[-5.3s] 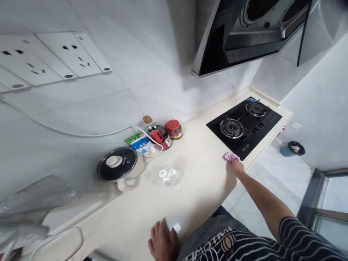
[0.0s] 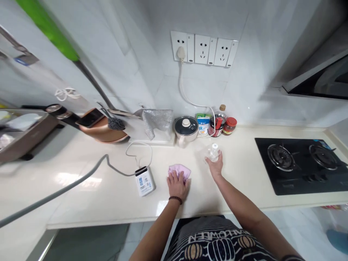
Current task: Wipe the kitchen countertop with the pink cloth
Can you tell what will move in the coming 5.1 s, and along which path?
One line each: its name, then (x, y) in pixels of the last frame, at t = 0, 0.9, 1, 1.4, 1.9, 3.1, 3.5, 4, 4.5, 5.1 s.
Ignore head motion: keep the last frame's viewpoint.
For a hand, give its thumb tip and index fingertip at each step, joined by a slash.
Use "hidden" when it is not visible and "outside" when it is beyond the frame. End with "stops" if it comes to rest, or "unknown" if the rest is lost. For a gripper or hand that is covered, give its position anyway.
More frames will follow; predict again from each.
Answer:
pink cloth: (179, 172) (190, 172) (206, 176) (201, 156) (220, 149) (195, 150) (179, 154) (182, 174) (164, 158) (202, 169)
clear plastic bottle with white cap: (213, 152) (234, 166) (242, 165) (247, 168) stops
left hand: (185, 180)/(181, 173) (192, 182)/(195, 174) (204, 186)/(209, 180) (202, 164)/(205, 158) (218, 157)/(222, 151) (196, 159)/(196, 151) (181, 162)/(181, 154) (180, 183)/(184, 173) (170, 166)/(167, 158) (199, 179)/(204, 171)
right hand: (206, 157)/(219, 150) (233, 173)/(238, 161) (239, 171)/(247, 161) (249, 186)/(259, 178) (248, 204)/(249, 194) (247, 204)/(247, 194) (246, 203)/(246, 194) (247, 204)/(249, 193) stops

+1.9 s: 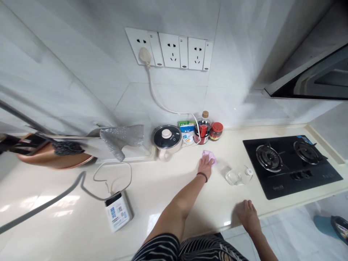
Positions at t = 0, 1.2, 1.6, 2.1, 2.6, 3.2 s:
pink cloth: (209, 157) (181, 162) (163, 169) (167, 192) (145, 176) (191, 182)
left hand: (208, 166)/(212, 159) (183, 172)/(183, 162) (165, 178)/(166, 168) (166, 204)/(170, 190) (153, 185)/(149, 175) (188, 194)/(194, 184)

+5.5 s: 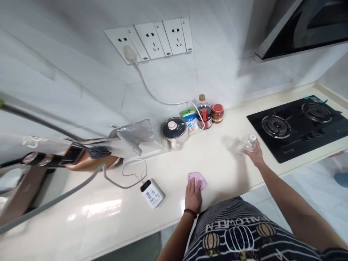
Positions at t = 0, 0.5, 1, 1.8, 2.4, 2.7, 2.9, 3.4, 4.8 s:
pink cloth: (197, 180) (176, 178) (196, 177) (212, 156) (220, 144) (208, 138) (221, 149) (215, 171) (166, 160)
clear plastic bottle with white cap: (246, 145) (220, 169) (239, 151) (250, 151) stops
left hand: (196, 191)/(199, 181) (181, 187)/(179, 177) (197, 187)/(199, 177) (211, 166)/(215, 159) (218, 152)/(223, 146) (210, 145)/(211, 137) (220, 158)/(224, 152) (212, 179)/(218, 174) (172, 167)/(169, 159)
right hand: (241, 148)/(252, 136) (222, 173)/(212, 163) (236, 159)/(240, 144) (258, 180)/(261, 170) stops

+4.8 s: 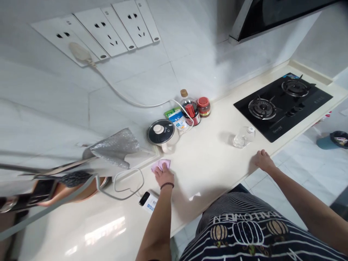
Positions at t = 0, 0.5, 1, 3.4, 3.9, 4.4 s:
pink cloth: (161, 166) (191, 193) (246, 162) (190, 178) (189, 180) (191, 174)
white power bank with black end: (149, 202) (149, 202) (149, 202) hidden hidden (92, 250)
left hand: (169, 172)/(164, 164) (194, 204)/(194, 191) (243, 172)/(251, 167) unknown
right hand: (256, 162)/(256, 153) (255, 161)/(255, 153) (270, 168)/(269, 161) (193, 199)/(187, 185) (220, 169)/(226, 158) (242, 143)/(251, 130)

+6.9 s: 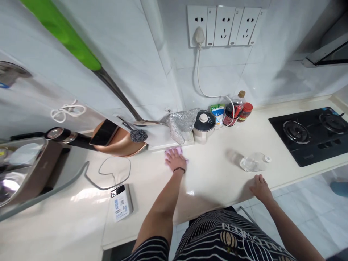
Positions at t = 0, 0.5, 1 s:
pink cloth: (176, 154) (211, 163) (151, 172)
left hand: (180, 155)/(174, 149) (215, 168)/(216, 157) (157, 172)/(151, 166)

